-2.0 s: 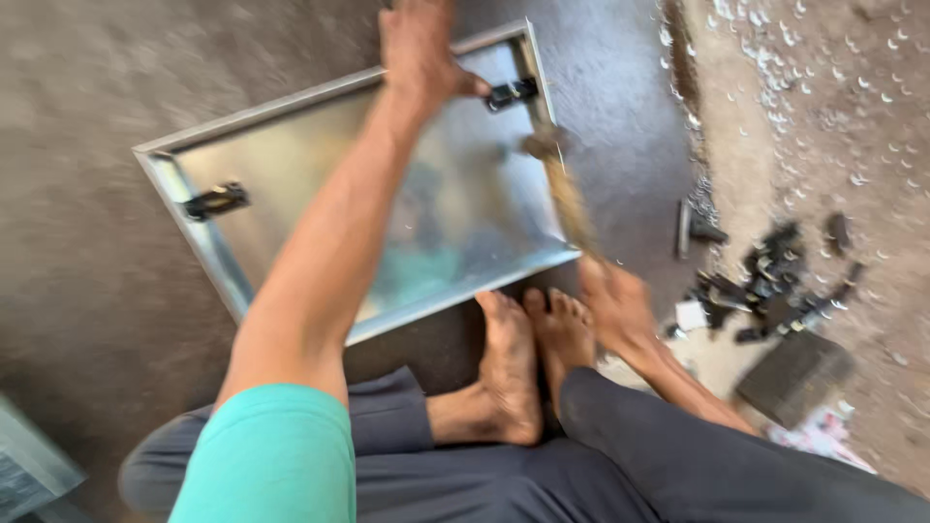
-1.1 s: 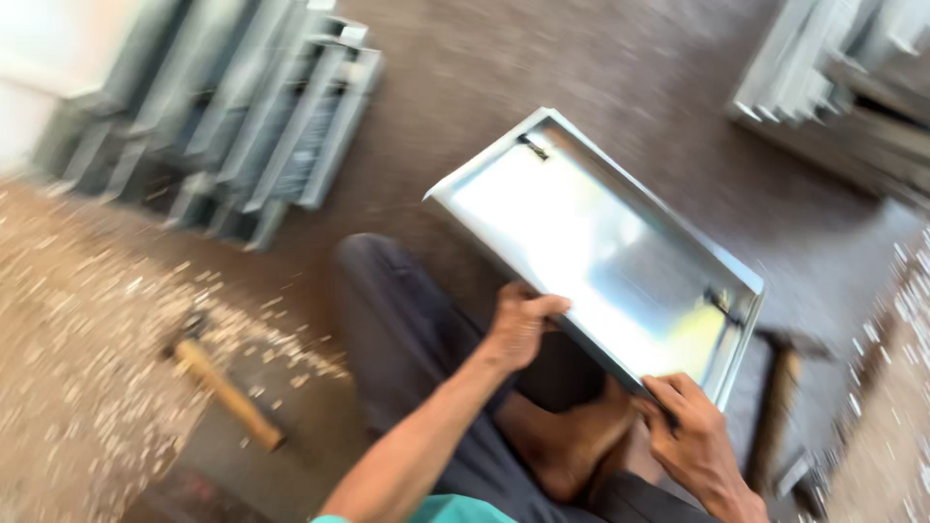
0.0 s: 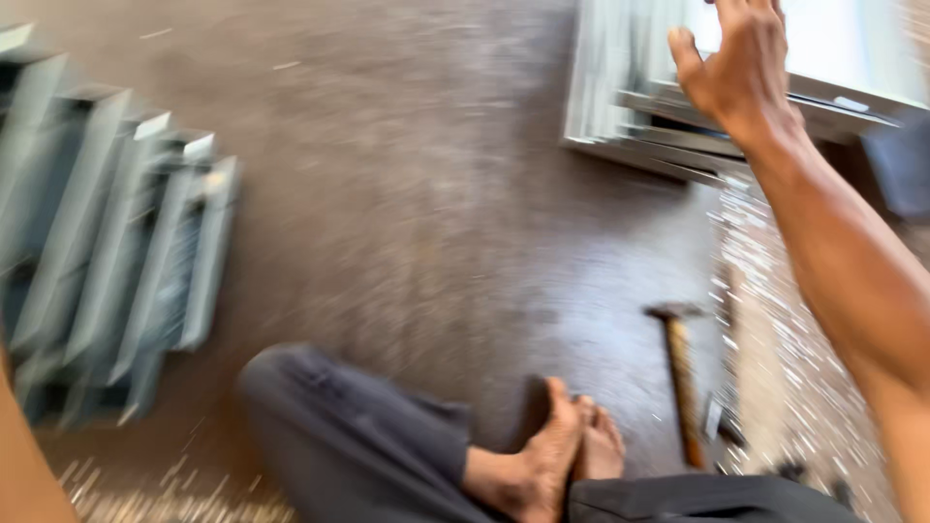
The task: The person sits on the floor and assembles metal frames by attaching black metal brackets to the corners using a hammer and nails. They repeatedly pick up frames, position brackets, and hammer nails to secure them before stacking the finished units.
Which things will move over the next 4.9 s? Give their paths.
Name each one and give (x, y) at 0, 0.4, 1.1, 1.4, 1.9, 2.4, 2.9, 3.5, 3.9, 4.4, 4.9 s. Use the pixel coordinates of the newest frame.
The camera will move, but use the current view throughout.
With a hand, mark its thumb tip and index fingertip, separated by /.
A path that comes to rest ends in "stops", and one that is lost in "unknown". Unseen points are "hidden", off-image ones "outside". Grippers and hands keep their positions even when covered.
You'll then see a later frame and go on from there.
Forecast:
shallow sheet-metal tray frame: (817, 51) (830, 95) (514, 264) (512, 272) (502, 283) (502, 283) (502, 283) (502, 283) (513, 286) (557, 285) (557, 285)
wooden-handled ball-peen hammer: (682, 381) (682, 381) (682, 381) (682, 381) (682, 381) (682, 381) (682, 381) (682, 381) (682, 381) (682, 381) (691, 406)
black latch bracket with brass pin: hidden hidden hidden hidden outside (635, 362) (590, 349) (608, 327) (613, 327) (626, 324) (627, 329)
left hand: (160, 54)/(133, 34) (686, 301)/(674, 254) (446, 285)/(436, 259) (612, 377)/(611, 361) (706, 458)/(699, 450) (627, 373)/(632, 347) (577, 345)/(580, 338) (600, 335)/(603, 319) (603, 334)/(603, 321) (618, 330)/(612, 319) (616, 334)/(614, 322)
right hand: (685, 52)/(714, 33) (780, 91)/(776, 83) (620, 392)/(603, 369) (780, 476)/(799, 471) (820, 502)/(835, 514) (798, 445)/(804, 435) (789, 424)/(794, 425) (650, 330)/(649, 325) (621, 342)/(630, 345) (696, 370)/(713, 364) (711, 435)/(701, 449)

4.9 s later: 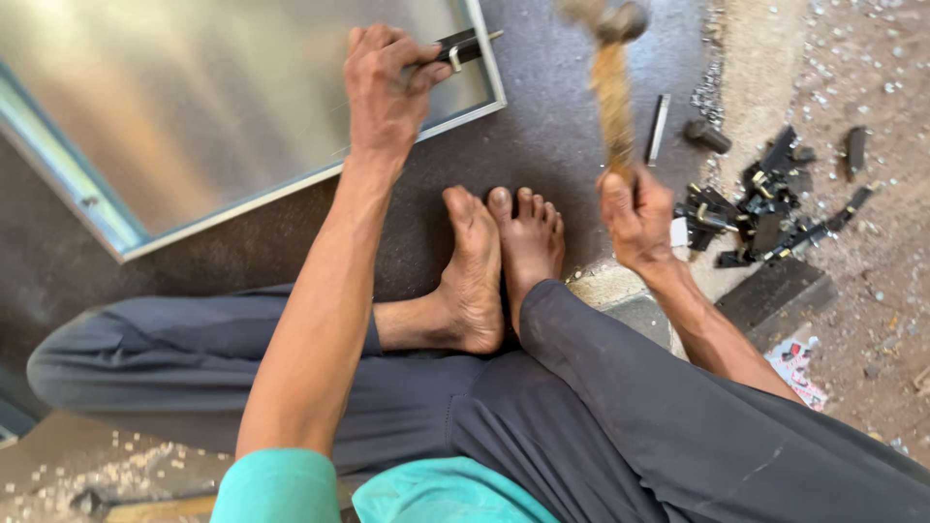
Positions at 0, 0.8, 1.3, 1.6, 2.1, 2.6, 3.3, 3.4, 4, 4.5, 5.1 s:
wooden-handled ball-peen hammer: (615, 116) (601, 154) (649, 290) (632, 241) (820, 55) (571, 83) (732, 277) (719, 247) (669, 14) outside (644, 198)
black latch bracket with brass pin: (455, 49) (438, 63) (461, 43) (461, 43) (461, 43) (461, 43) (461, 43) (461, 43) (461, 43) (461, 43) (415, 54)
thin steel punch rod: (657, 129) (657, 129) (671, 165) (460, 11) outside outside (654, 244) stops
thick dark steel cylinder punch: (708, 137) (708, 137) (708, 137) (708, 137) (708, 137) (708, 137) (731, 122) (634, 47) (457, 5) outside (612, 111)
left hand: (446, 66)/(433, 47) (448, 75)/(451, 53) (645, 146)/(693, 132) (475, 34)/(482, 17) (452, 4)/outside (440, 9)/outside (705, 120)/(712, 109) (651, 67)/(651, 45) (437, 10)/outside (445, 2)/outside (425, 70)/(422, 44)
right hand: (612, 170)/(609, 187) (605, 215)/(602, 237) (639, 338)/(637, 354) (634, 295)/(638, 299) (700, 163)/(674, 191) (595, 167)/(606, 197) (686, 320)/(670, 340) (683, 296)/(670, 317) (656, 163)/(642, 184) (731, 137)/(678, 157) (631, 248)/(646, 260)

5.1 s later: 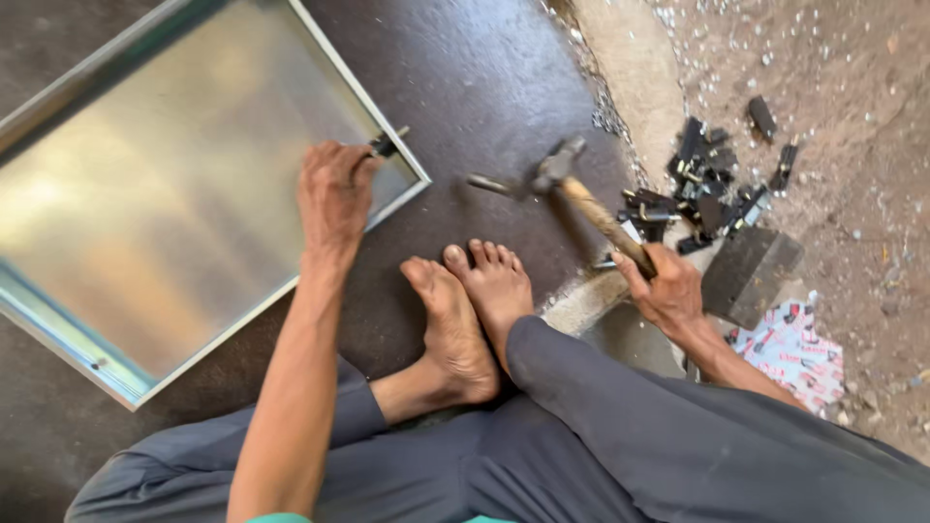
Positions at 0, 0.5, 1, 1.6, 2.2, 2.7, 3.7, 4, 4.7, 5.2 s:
shallow sheet-metal tray frame: (174, 196) (221, 182) (172, 229) (243, 212) (236, 208) (242, 212) (222, 188) (228, 167) (190, 153) (210, 167)
wooden-handled ball-peen hammer: (599, 218) (649, 175) (649, 175) (626, 176) (456, 178) (473, 168) (482, 139) (478, 149) (591, 172) (585, 168)
black latch bracket with brass pin: (378, 148) (397, 137) (396, 120) (394, 98) (394, 98) (394, 98) (412, 90) (418, 72) (409, 68) outside
left hand: (389, 159)/(380, 140) (436, 194)/(380, 142) (392, 155)/(355, 154) (408, 175)/(390, 172) (404, 173)/(391, 171) (412, 177)/(398, 168) (385, 75)/(358, 63) (383, 74)/(367, 57) (400, 73)/(370, 70) (389, 202)/(369, 196)
right hand: (626, 250)/(647, 256) (640, 88)/(641, 89) (431, 124)/(435, 100) (663, 219)/(674, 215) (526, 211)/(545, 219) (530, 208)/(549, 219) (547, 197)/(571, 216) (547, 183)/(560, 200) (620, 224)/(640, 232) (595, 182)/(609, 156)

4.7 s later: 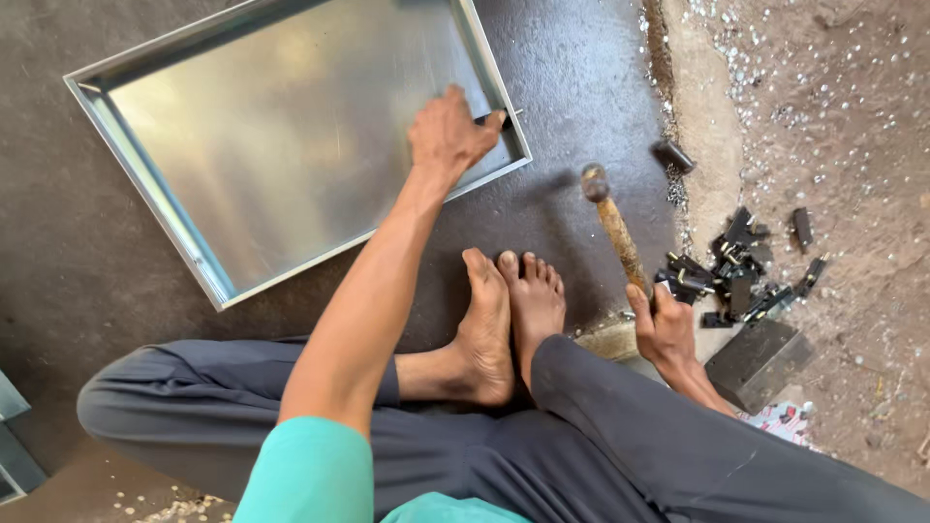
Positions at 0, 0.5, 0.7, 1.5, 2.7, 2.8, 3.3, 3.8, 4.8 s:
shallow sheet-metal tray frame: (298, 134) (320, 148) (314, 150) (279, 169) (265, 143) (273, 133) (273, 133) (268, 141) (281, 152)
wooden-handled ball-peen hammer: (620, 244) (623, 232) (584, 162) (619, 311) (613, 279) (613, 279) (613, 279) (551, 190) (514, 138)
black latch bracket with brass pin: (494, 122) (122, 105) stops
black latch bracket with brass pin: hidden hidden hidden hidden (729, 215) (705, 191) (384, 176) stops
left hand: (485, 124)/(460, 115) (446, 223)/(429, 213) (453, 216)/(431, 211) (416, 240)/(392, 228) (383, 242)/(369, 242) (406, 230)/(394, 213) (347, 158)/(330, 126) (363, 46)/(339, 42) (392, 29)/(367, 36)
right hand: (632, 297)/(646, 309) (625, 252)/(638, 235) (595, 181)/(592, 152) (542, 282)/(542, 262) (729, 225)/(734, 228) (686, 215)/(680, 213) (595, 223)/(628, 222) (566, 205)/(537, 186) (518, 106)/(508, 91)

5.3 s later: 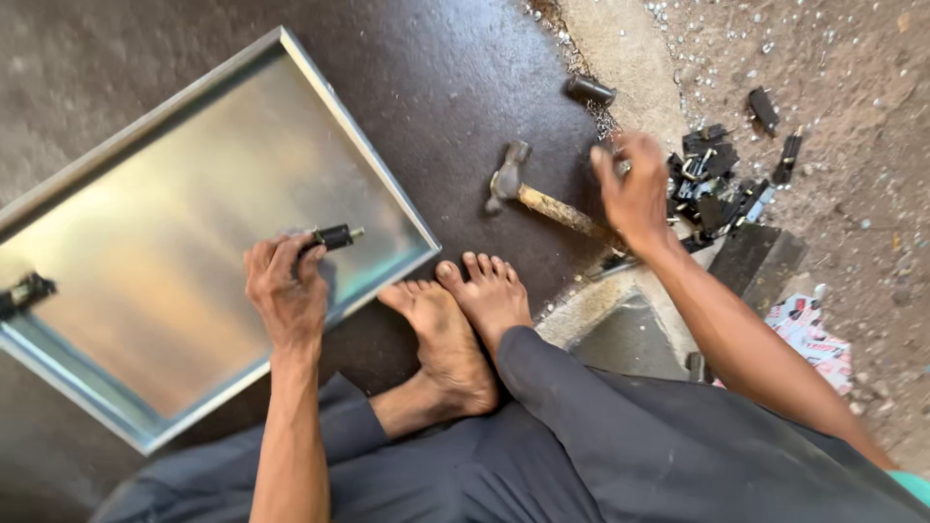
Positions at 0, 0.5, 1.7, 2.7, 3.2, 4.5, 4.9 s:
shallow sheet-metal tray frame: (203, 240) (203, 240) (192, 211) (172, 195) stops
wooden-handled ball-peen hammer: (559, 212) (559, 212) (559, 212) (462, 87) (548, 90) (614, 106) (504, 110)
black latch bracket with brass pin: (328, 240) (318, 232) (302, 52) (324, 62) (320, 69) hidden (280, 45)
thin steel punch rod: (618, 267) (618, 267) (618, 267) (618, 267) (618, 267) (287, 23) outside
left hand: (319, 252)/(307, 227) (298, 237)/(302, 235) (310, 76)/(288, 58) (322, 76)/(308, 82) (330, 88)/(295, 64) (305, 61)/(299, 44) (278, 5)/outside
right hand: (591, 161)/(604, 155) (612, 136)/(613, 125) (336, 74)/(353, 67) (460, 135)/(483, 155) (532, 148)/(537, 170) (606, 175)/(605, 202) (517, 169)/(527, 192)

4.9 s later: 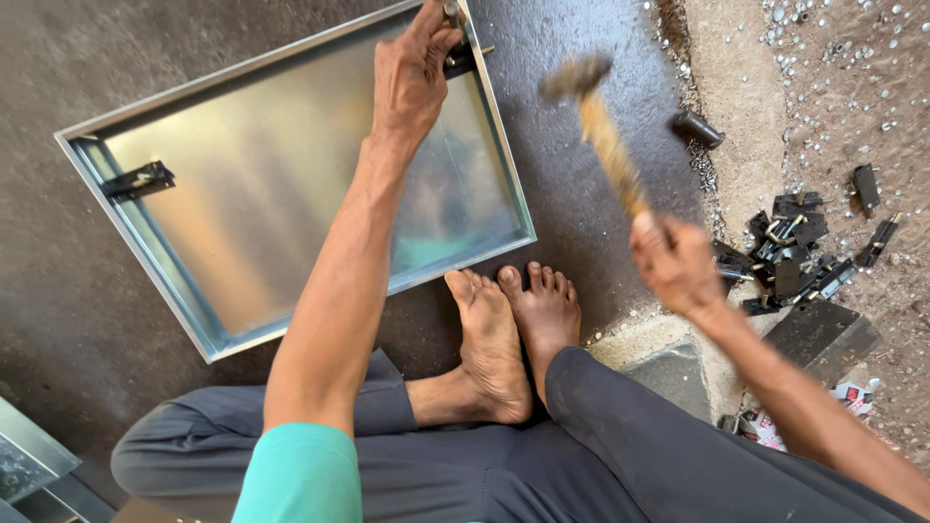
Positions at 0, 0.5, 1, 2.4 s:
wooden-handled ball-peen hammer: (613, 157) (599, 140) (660, 272) outside
thin steel punch rod: (452, 12) (443, 10) (596, 255) (596, 255)
thick dark steel cylinder punch: (696, 129) (696, 129) (717, 146) (462, 46)
left hand: (453, 28)/(450, 8) (442, 28)/(449, 10) (691, 140)/(708, 133) (456, 52)/(463, 17)
right hand: (642, 227)/(640, 248) (621, 204)/(637, 237) (683, 325)/(689, 327) (712, 167)/(674, 186)

